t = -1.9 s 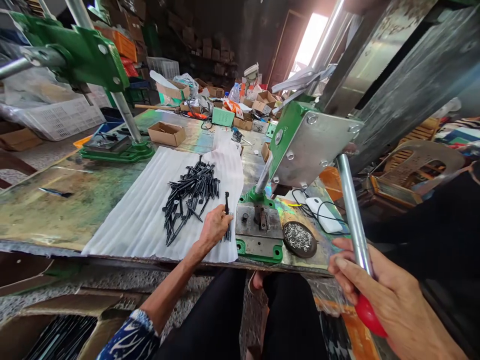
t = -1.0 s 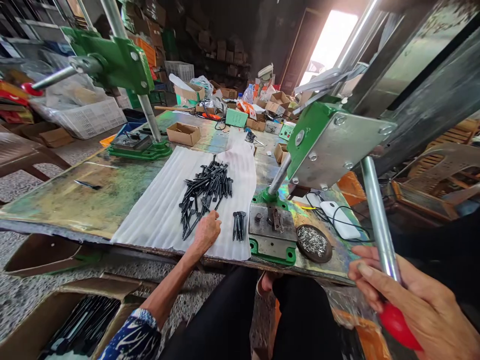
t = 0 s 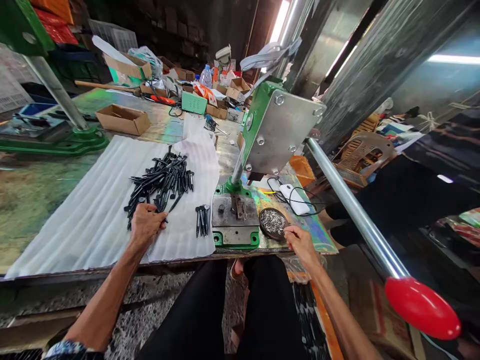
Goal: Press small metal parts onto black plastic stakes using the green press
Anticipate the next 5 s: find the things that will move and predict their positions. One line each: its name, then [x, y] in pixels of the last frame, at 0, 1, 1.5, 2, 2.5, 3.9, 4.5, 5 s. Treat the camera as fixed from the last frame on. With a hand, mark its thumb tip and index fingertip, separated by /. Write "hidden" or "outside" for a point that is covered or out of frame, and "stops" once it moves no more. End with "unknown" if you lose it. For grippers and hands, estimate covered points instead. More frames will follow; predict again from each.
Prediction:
black plastic stake: [152, 216] [162, 224] [168, 228] [186, 231] [224, 241] [223, 239] [225, 205] [232, 195]
left hand: [168, 212]/[157, 207] [174, 227]/[167, 226] [183, 230]/[173, 229] [203, 233]/[197, 231] [234, 240]/[233, 242] [235, 245]/[234, 243] [233, 208]/[231, 210] [239, 198]/[237, 199]
right hand: [285, 229]/[283, 232] [280, 229]/[281, 233] [278, 225]/[281, 233] [278, 229]/[280, 234] [248, 258]/[249, 265] [243, 257]/[247, 264] [247, 232]/[244, 227] unknown

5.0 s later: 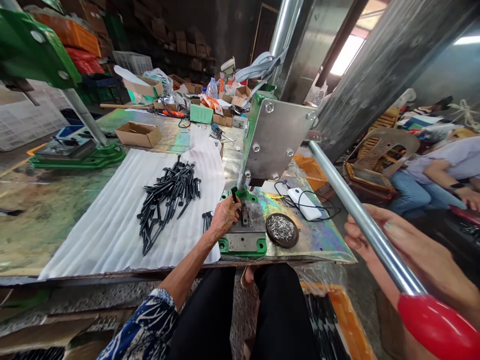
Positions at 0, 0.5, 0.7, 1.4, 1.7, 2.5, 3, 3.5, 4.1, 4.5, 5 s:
steel press lever with red knob: hidden hidden hidden [325, 230] [308, 218] [305, 212] [307, 213] [307, 214] [312, 219] stops
black plastic stake: [236, 201] [238, 202] [239, 203] [247, 201] stops

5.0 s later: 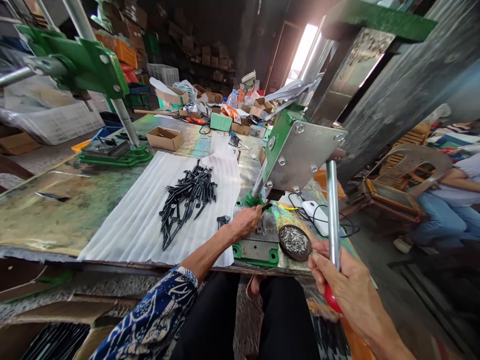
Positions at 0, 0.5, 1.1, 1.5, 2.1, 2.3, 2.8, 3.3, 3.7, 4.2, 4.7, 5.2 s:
steel press lever with red knob: [334, 236] [334, 236] [334, 237] [335, 237] [391, 264] [406, 266] stops
black plastic stake: [263, 209] [224, 207] [216, 231] stops
black plastic stake: [199, 211] [199, 211] [199, 211] [199, 211] [199, 213] [199, 214] [199, 220] [199, 221] [199, 222] [201, 220] [213, 229] [235, 245]
left hand: [256, 218]/[261, 213] [229, 213]/[230, 215] [214, 234]/[214, 229] [196, 215]/[199, 213] unknown
right hand: [310, 249]/[315, 246] [308, 251]/[314, 246] [305, 251]/[313, 247] [308, 254]/[310, 251] [379, 262]/[349, 261] [341, 243]/[326, 248] [300, 247]/[295, 246] [298, 247]/[294, 247] [296, 246]/[295, 245] [296, 243]/[294, 244] [296, 238]/[298, 247] [290, 251]/[290, 255]

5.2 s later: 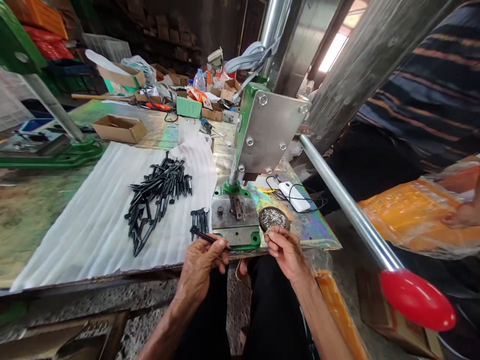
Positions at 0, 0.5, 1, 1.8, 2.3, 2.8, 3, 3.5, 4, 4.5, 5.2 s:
black plastic stake: [208, 238] [226, 251] [228, 252] [219, 253] [217, 250] [224, 244] [227, 236] [224, 204] [230, 196] stops
left hand: [229, 239]/[224, 243] [240, 245]/[237, 251] [240, 243]/[239, 253] [235, 246]/[231, 253] [239, 248]/[236, 252] [240, 245]/[239, 247] [236, 237]/[239, 239] [233, 206]/[232, 209] [235, 201]/[234, 203] stops
right hand: [269, 233]/[269, 236] [251, 253]/[251, 256] [250, 253]/[249, 257] [244, 254]/[243, 262] [242, 254]/[242, 266] [243, 248]/[241, 257] [244, 242]/[239, 243] [255, 228]/[252, 223] [377, 224]/[335, 205] [372, 226]/[332, 209] [366, 226]/[330, 210]

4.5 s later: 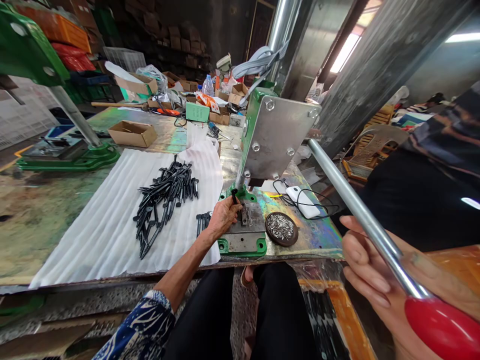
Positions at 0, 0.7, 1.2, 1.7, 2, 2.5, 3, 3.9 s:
steel press lever with red knob: [383, 243] [382, 241] [360, 240] [334, 232] [317, 222] [314, 217] [308, 219] [328, 234]
black plastic stake: [237, 201] [236, 201] [241, 202] [246, 201] [247, 201] [248, 204] [242, 202] [240, 199]
right hand: [394, 244]/[345, 220] [386, 242]/[343, 221] [369, 255]/[337, 226] [317, 245]/[312, 238] [295, 238]/[298, 233] [288, 232]/[293, 229] [297, 238]/[296, 232] [322, 242]/[316, 248]

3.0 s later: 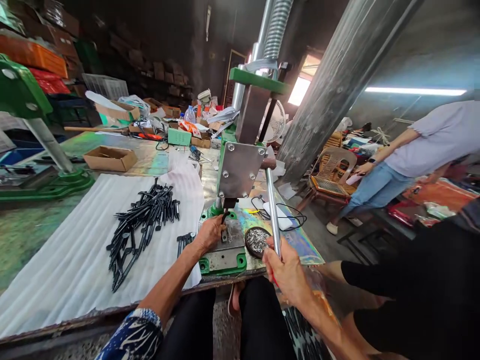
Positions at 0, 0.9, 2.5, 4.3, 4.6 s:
steel press lever with red knob: [276, 230] [290, 239] [291, 237] [310, 236] [310, 236]
black plastic stake: [223, 221] [221, 218] [183, 251] [179, 251] [179, 251]
left hand: [222, 225]/[225, 226] [221, 223]/[222, 225] [189, 253]/[189, 248] [172, 251]/[168, 250] [172, 256]/[168, 256]
right hand: [267, 248]/[267, 243] [281, 246]/[279, 253] [283, 258]/[281, 248] unknown

